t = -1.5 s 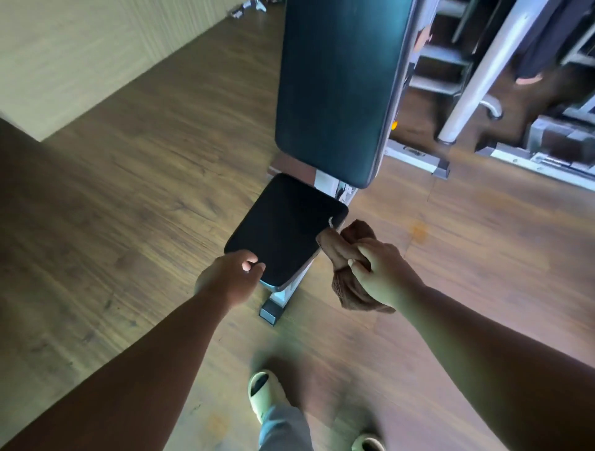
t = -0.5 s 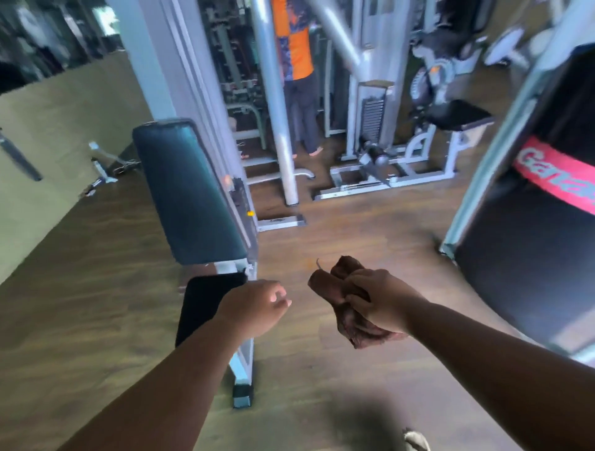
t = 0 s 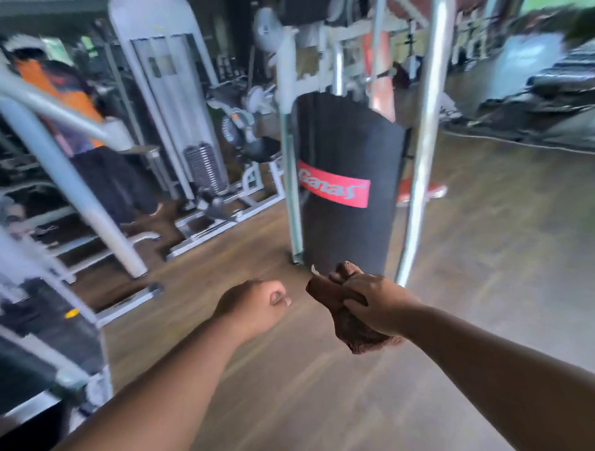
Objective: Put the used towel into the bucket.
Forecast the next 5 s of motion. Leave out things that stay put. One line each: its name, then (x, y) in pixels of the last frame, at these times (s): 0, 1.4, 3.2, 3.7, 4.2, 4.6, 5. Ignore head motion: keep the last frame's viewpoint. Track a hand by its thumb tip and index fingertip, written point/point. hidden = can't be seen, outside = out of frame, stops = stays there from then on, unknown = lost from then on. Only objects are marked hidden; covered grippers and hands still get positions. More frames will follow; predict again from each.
brown towel: (348, 309) outside outside (562, 82) (511, 80) (469, 75) (433, 74)
left hand: (302, 293)/(295, 291) outside outside/(594, 89) (543, 74)/(537, 77) (489, 75)/(485, 77) (459, 73)/(455, 76) (423, 73)/(420, 75)
right hand: (357, 300)/(349, 293) outside outside (562, 78)/(559, 80) (508, 76)/(506, 78) (466, 71)/(465, 74) (431, 71)/(430, 74)

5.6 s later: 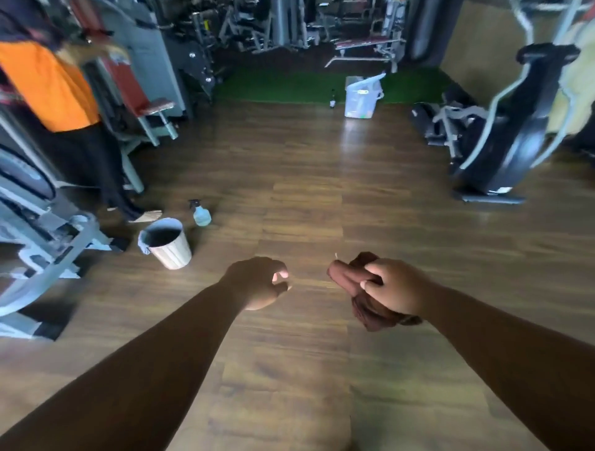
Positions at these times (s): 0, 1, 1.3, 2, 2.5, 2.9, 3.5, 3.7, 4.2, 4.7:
brown towel: (365, 292) (242, 141) (210, 129) (152, 114) (124, 104) (132, 103) (128, 96) (127, 94) (131, 99) (127, 94)
left hand: (290, 278)/(288, 271) (205, 139)/(205, 140) (185, 126)/(184, 128) (141, 106)/(134, 99) (101, 97)/(102, 96) (109, 94)/(113, 93) (108, 90)/(108, 92) (115, 97)/(114, 93) (111, 102)/(111, 94) (105, 95)/(105, 98)
right hand: (359, 278)/(369, 280) (237, 134)/(244, 135) (205, 123)/(208, 126) (131, 115)/(137, 123) (118, 94)/(122, 102) (126, 99)/(117, 97) (141, 93)/(136, 92) (140, 91)/(136, 88) (133, 91)/(133, 91) (125, 87)/(124, 80)

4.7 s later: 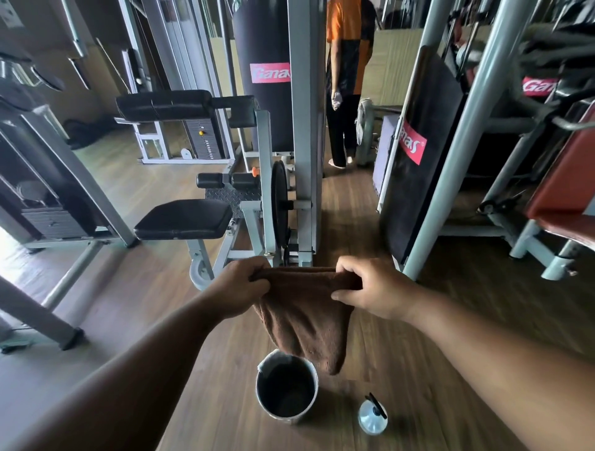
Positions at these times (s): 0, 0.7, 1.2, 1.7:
brown towel: (307, 314) (282, 365) (289, 408) (291, 415)
left hand: (265, 286)/(269, 285) (265, 356)/(259, 322) (277, 402)/(276, 391) (287, 428)/(287, 403)
right hand: (331, 297)/(344, 287) (296, 341)/(302, 336) (296, 412)/(307, 389) (292, 428)/(297, 413)

